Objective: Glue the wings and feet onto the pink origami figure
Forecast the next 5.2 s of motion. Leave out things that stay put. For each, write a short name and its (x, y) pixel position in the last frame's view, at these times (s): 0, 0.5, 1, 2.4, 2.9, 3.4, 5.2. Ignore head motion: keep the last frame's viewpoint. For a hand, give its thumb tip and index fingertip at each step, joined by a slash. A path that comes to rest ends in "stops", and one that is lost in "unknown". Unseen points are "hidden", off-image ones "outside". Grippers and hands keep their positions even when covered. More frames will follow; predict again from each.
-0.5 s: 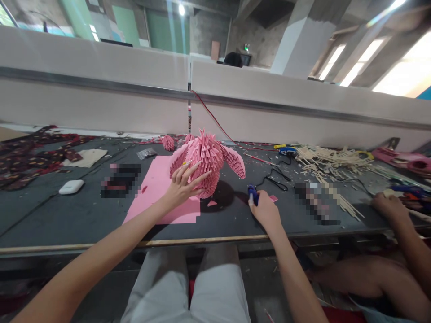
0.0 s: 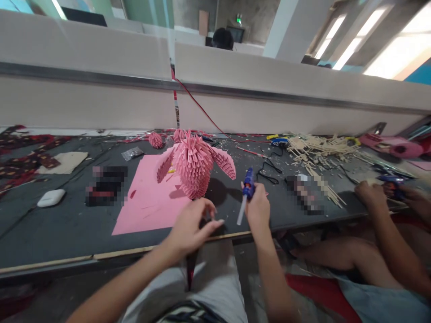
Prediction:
blue hot glue gun: (248, 185) (230, 195) (230, 193) (238, 159) (235, 160) (235, 162) (248, 154)
left hand: (217, 216)/(213, 210) (221, 217)/(219, 230) (223, 208)/(223, 223) (196, 196)/(184, 184) (195, 196)/(184, 185) (195, 196)/(183, 186) (194, 197)/(183, 189)
right hand: (245, 189)/(249, 185) (232, 203)/(232, 196) (232, 203)/(232, 197) (223, 161)/(226, 172) (223, 166)/(225, 170) (222, 167)/(227, 169) (236, 158)/(235, 160)

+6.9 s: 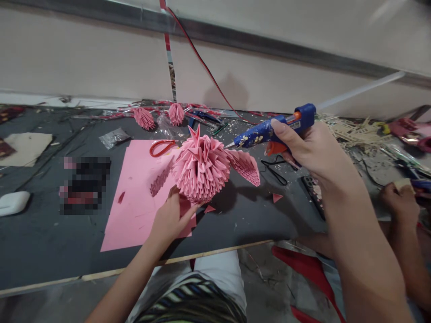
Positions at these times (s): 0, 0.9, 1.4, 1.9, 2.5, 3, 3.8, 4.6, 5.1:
large pink origami figure: (201, 168) (200, 167) (200, 168) (199, 168) (196, 169) (194, 168) (198, 167) (196, 162) (193, 162)
blue hot glue gun: (276, 128) (273, 129) hidden hidden (266, 129) (268, 128) (274, 133) (257, 192) (245, 193)
left hand: (196, 202)/(185, 196) (196, 202)/(185, 195) (195, 201)/(185, 193) (251, 224)/(242, 204) (258, 166)/(262, 169) (257, 167)/(259, 170) (258, 172)/(259, 174) (199, 206)/(186, 202) (197, 203)/(188, 194)

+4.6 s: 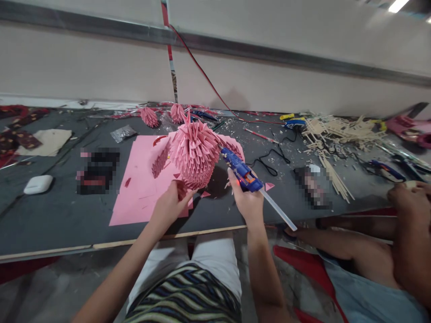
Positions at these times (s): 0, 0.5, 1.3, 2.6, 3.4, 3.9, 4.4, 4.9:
blue hot glue gun: (242, 170) (234, 173) (233, 176) (233, 178) (235, 177) (232, 179) (233, 176) (234, 172)
right hand: (228, 174)/(232, 181) (220, 178)/(224, 166) (222, 177)/(223, 183) (223, 177)/(227, 182) (219, 177)/(227, 186) (221, 177)/(224, 182) (223, 175)/(225, 178) (220, 173)/(225, 179)

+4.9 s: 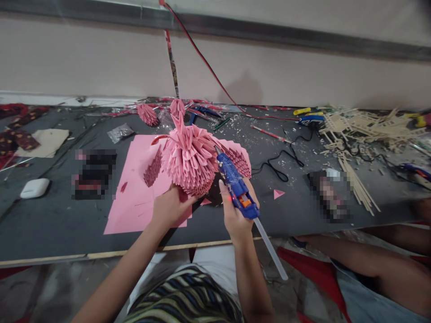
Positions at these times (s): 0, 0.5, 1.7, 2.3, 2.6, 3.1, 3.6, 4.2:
large pink origami figure: (189, 159) (190, 158) (192, 159) (197, 161) (201, 161) (201, 162) (201, 162) (195, 156)
blue hot glue gun: (237, 185) (237, 185) (238, 194) (231, 220) (185, 227) (213, 226) (236, 235) (261, 202)
left hand: (198, 192)/(180, 190) (198, 193)/(180, 191) (198, 193)/(180, 191) (201, 195)/(180, 179) (194, 199)/(188, 186) (198, 197)/(188, 181) (191, 203)/(196, 189) (189, 190)/(179, 170)
right hand: (220, 185)/(226, 192) (219, 186)/(226, 193) (229, 193)/(227, 197) (217, 216)/(215, 213) (179, 230)/(179, 224) (198, 225)/(200, 220) (219, 229)/(222, 227) (252, 200)/(256, 199)

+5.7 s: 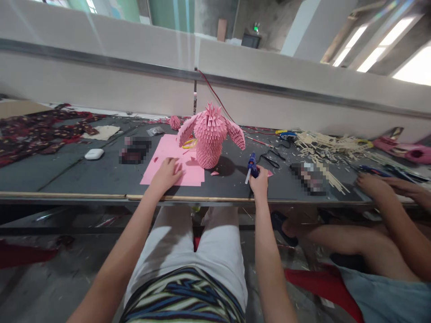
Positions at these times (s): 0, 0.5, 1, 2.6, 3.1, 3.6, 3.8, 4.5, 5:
small pink origami foot: (174, 122) (174, 122) (174, 122) (174, 122) (174, 121) (164, 113) (152, 109) (191, 165) (189, 167)
left hand: (185, 170)/(181, 159) (177, 169)/(175, 165) (182, 174)/(181, 168) (165, 143)/(163, 138) (180, 126)/(167, 118) (172, 116)/(160, 113) (160, 114)/(152, 112) (192, 169)/(192, 157) (192, 165)/(195, 159)
right hand: (249, 173)/(253, 166) (248, 174)/(251, 166) (248, 170)/(250, 163) (233, 178)/(230, 177) (232, 179)/(229, 178) (231, 178)/(230, 175) (220, 174)/(228, 163) (206, 154)/(218, 141) (206, 160)/(219, 143)

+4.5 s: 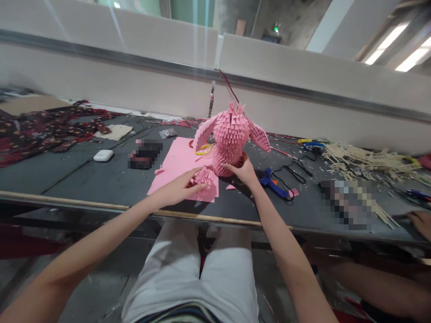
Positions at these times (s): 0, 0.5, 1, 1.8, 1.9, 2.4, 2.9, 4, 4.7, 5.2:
blue hot glue gun: (273, 183) (273, 183) (273, 183) (273, 183) (273, 183) (273, 183) (269, 183) (268, 186) (236, 193) (239, 195)
left hand: (206, 183)/(205, 167) (206, 178)/(210, 169) (209, 186)/(211, 162) (212, 184)/(207, 165) (212, 184)/(207, 165) (211, 185)/(207, 163) (214, 183)/(205, 161) (212, 182)/(201, 161) (198, 173)/(196, 170) (201, 174)/(197, 173)
right hand: (222, 165)/(236, 149) (221, 171)/(237, 152) (219, 172)/(237, 151) (218, 172)/(237, 150) (218, 172)/(237, 149) (248, 186)/(255, 169) (269, 193)/(272, 182) (261, 186)/(263, 191) (228, 198)/(230, 200) (230, 201)/(233, 208)

